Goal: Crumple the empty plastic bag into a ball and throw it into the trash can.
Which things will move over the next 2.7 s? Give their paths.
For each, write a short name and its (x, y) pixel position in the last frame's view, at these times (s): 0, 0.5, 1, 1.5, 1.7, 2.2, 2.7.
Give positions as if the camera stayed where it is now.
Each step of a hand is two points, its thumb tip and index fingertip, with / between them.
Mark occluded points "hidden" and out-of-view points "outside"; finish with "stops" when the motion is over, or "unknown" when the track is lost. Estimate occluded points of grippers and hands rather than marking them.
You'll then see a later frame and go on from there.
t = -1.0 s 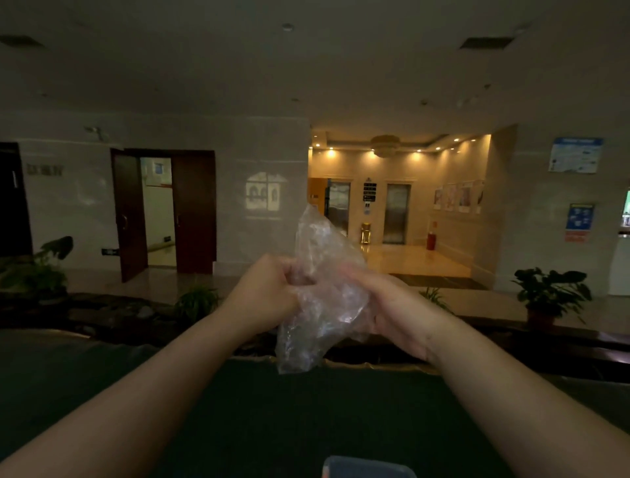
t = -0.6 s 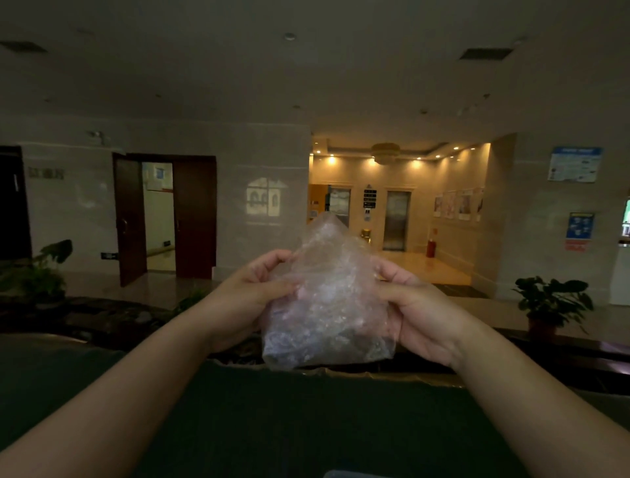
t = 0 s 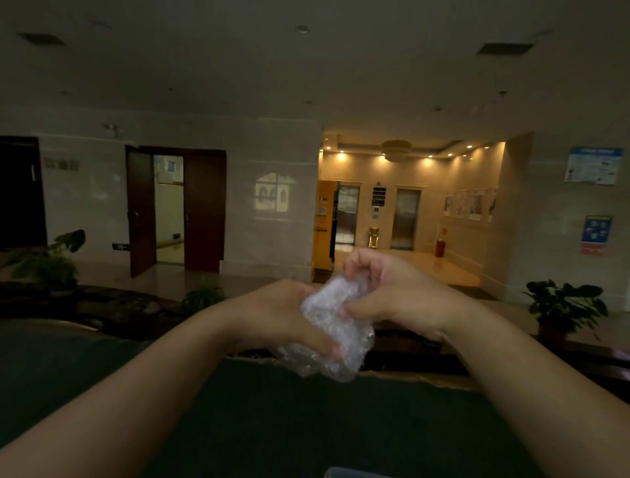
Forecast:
clear plastic bag: (333, 327) (328, 286) (351, 308) (506, 383) outside hidden outside
left hand: (334, 349)/(342, 318) (320, 274)/(331, 267) (337, 301)/(336, 292) (474, 390)/(479, 342) outside outside unknown
right hand: (340, 309)/(338, 275) (344, 284)/(332, 282) (364, 283)/(359, 292) (531, 392)/(520, 378) outside unknown

